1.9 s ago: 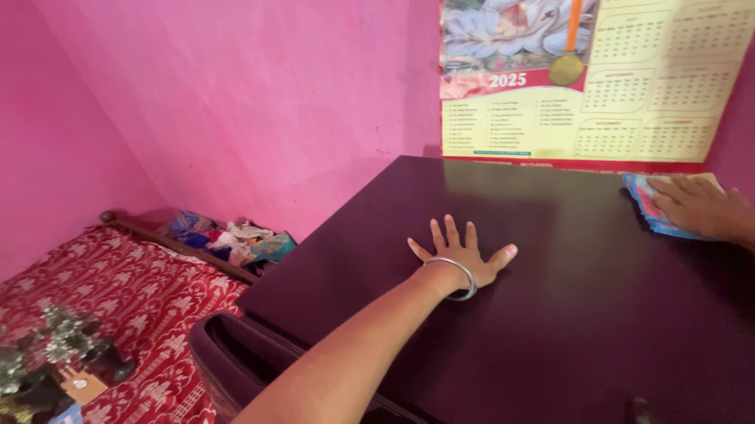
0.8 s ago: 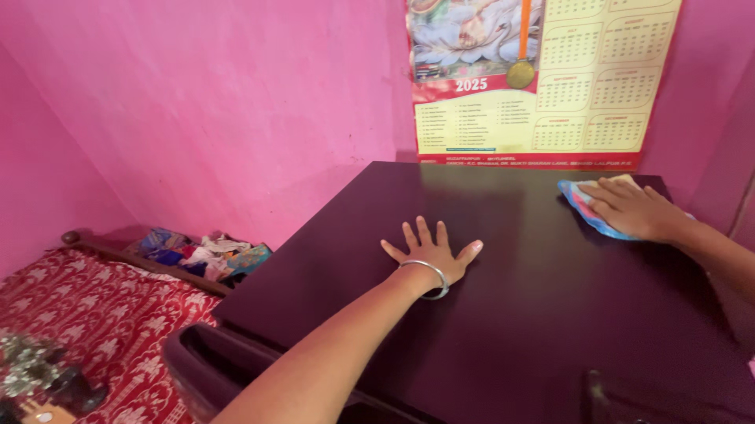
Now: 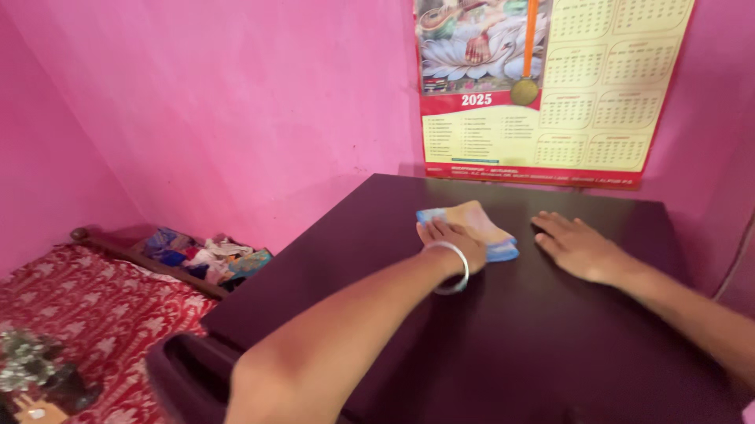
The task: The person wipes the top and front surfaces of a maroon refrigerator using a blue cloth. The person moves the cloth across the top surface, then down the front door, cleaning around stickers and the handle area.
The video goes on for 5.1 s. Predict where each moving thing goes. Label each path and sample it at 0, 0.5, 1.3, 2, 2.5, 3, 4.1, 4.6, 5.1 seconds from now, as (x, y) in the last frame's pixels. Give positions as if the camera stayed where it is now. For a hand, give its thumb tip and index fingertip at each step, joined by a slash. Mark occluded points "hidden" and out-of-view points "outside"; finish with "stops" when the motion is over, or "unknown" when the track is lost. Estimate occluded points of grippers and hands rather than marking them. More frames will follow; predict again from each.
blue multicolored cloth: (468, 231) (536, 228) (597, 230) (477, 207) (614, 195) (475, 251) (457, 257) (411, 255) (432, 309)
left hand: (478, 242)/(451, 220) (538, 232)/(541, 215) (486, 202)/(462, 206) (487, 201)/(458, 198) (500, 224)/(457, 204) (526, 205)/(506, 188) (436, 239)/(431, 215) (410, 260)/(414, 234) (456, 344)/(466, 294)
right hand: (540, 236)/(538, 213) (540, 231)/(533, 209) (593, 248)/(574, 220) (474, 212)/(467, 200) (604, 194)/(602, 183) (472, 262)/(460, 237) (439, 252)/(457, 221) (508, 260)/(517, 237) (507, 264)/(520, 242)

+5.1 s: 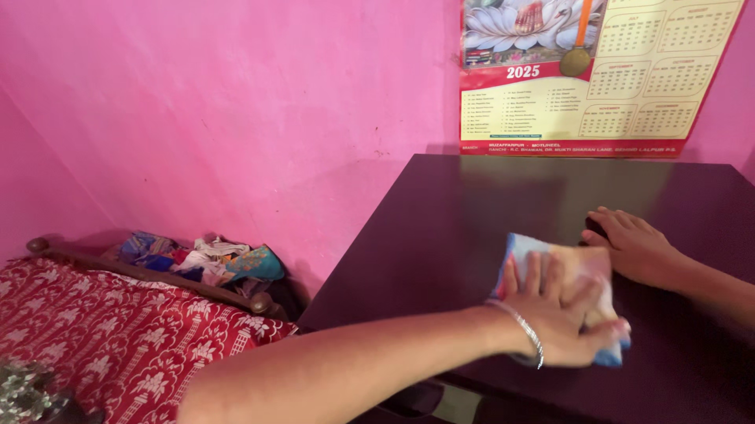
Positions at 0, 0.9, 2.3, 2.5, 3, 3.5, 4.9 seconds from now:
blue multicolored cloth: (560, 294) (458, 214) (555, 217) (557, 222) (484, 215) (472, 216) (548, 171)
left hand: (618, 331)/(591, 274) (492, 220)/(467, 197) (583, 210)/(571, 193) (536, 162)/(528, 159) (505, 148)/(475, 155) (489, 168)/(458, 170) (471, 195)/(449, 180)
right hand: (589, 237)/(594, 214) (598, 241)/(606, 214) (602, 237)/(609, 202) (567, 227)/(567, 202) (464, 225)/(462, 206) (461, 220)/(450, 191) (542, 179)/(538, 163)

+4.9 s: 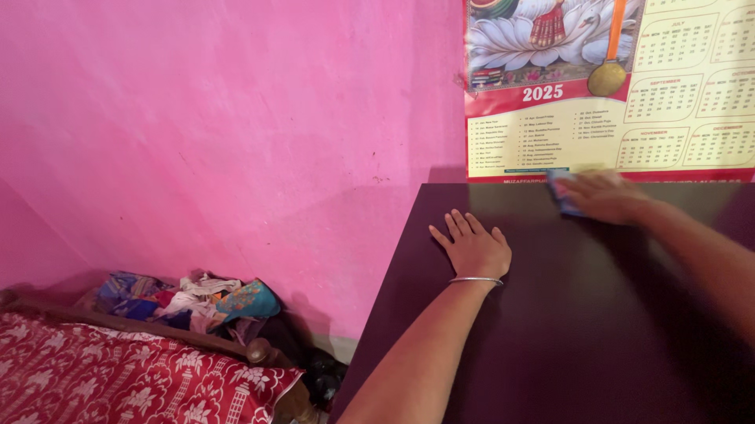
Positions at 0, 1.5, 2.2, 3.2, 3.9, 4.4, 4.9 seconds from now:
blue multicolored cloth: (573, 191) (472, 212) (428, 235) (601, 202) (550, 220) (574, 229) (613, 202)
left hand: (494, 232)/(463, 213) (484, 210)/(442, 205) (480, 207)/(444, 200) (507, 223)/(467, 215) (498, 219)/(465, 214) (492, 218)/(465, 213) (496, 202)/(462, 202)
right hand: (568, 200)/(559, 182) (465, 246)/(450, 209) (449, 244)/(432, 222) (593, 211)/(580, 191) (545, 236)/(536, 213) (574, 245)/(555, 220) (598, 216)/(595, 196)

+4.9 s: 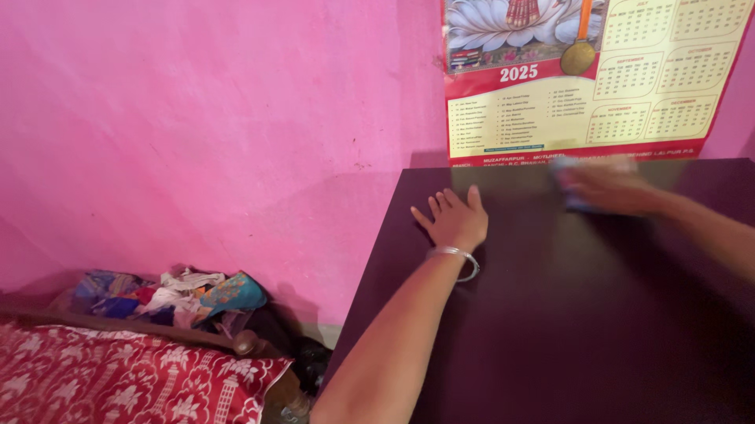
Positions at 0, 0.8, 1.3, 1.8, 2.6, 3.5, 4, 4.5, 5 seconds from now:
blue multicolored cloth: (587, 183) outside outside outside outside outside outside outside outside
left hand: (474, 187)/(442, 188) (644, 181)/(566, 171) outside/(702, 196) outside outside outside outside outside outside
right hand: (574, 197)/(570, 178) outside/(737, 238) outside/(704, 388) unknown

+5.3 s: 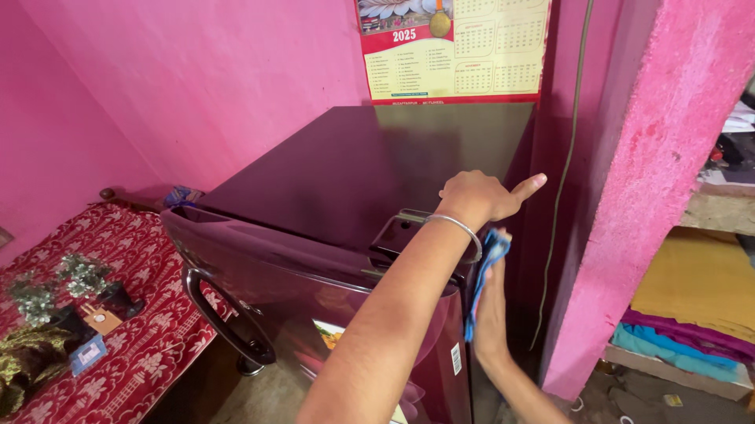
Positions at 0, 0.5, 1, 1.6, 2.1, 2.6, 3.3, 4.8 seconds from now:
blue multicolored cloth: (486, 278) (505, 228) (478, 308) (494, 302) (468, 303) (466, 333) (449, 335) (445, 322)
left hand: (546, 179)/(494, 207) (547, 177)/(496, 205) (547, 176)/(495, 202) (553, 174)/(500, 199) (557, 174)/(504, 202) (549, 162)/(509, 185) (428, 289)/(403, 253) (440, 339)/(421, 308)
right hand: (491, 268)/(500, 237) (514, 213)/(512, 196) (484, 297)/(495, 263) (501, 293)/(503, 269) (471, 309)/(494, 253) (449, 356)/(463, 319) (418, 363)/(417, 334) (458, 341)/(462, 317)

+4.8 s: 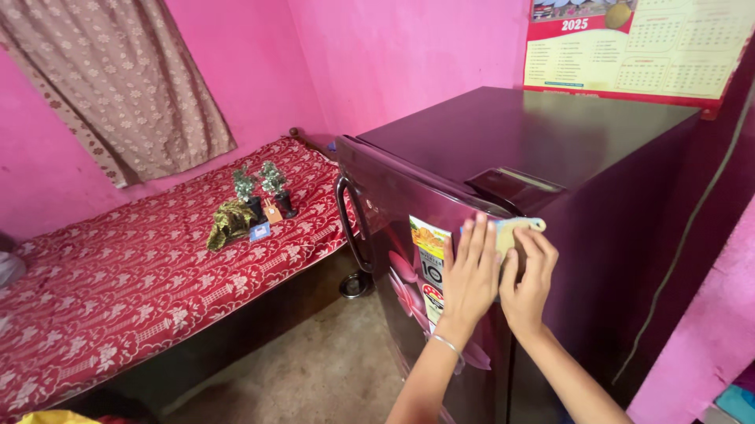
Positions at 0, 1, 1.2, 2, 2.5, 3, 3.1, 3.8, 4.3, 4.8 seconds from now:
blue multicolored cloth: (505, 239) (498, 311) (499, 304) (499, 276) (501, 332) (501, 288) (502, 269) (499, 288) (500, 344) (503, 276)
left hand: (497, 256)/(489, 225) (498, 324)/(496, 304) (498, 319)/(496, 300) (497, 290)/(489, 269) (501, 344)/(494, 329) (499, 302)/(487, 284) (498, 285)/(485, 265) (494, 305)/(482, 286) (501, 353)/(490, 337) (500, 294)/(488, 273)
right hand: (509, 253)/(518, 235) (507, 319)/(512, 301) (507, 318)/(512, 297) (509, 290)/(514, 272) (510, 343)/(516, 327) (514, 303)/(520, 283) (514, 286)/(519, 265) (507, 303)/(515, 285) (506, 356)/(513, 336) (513, 295)/(520, 273)

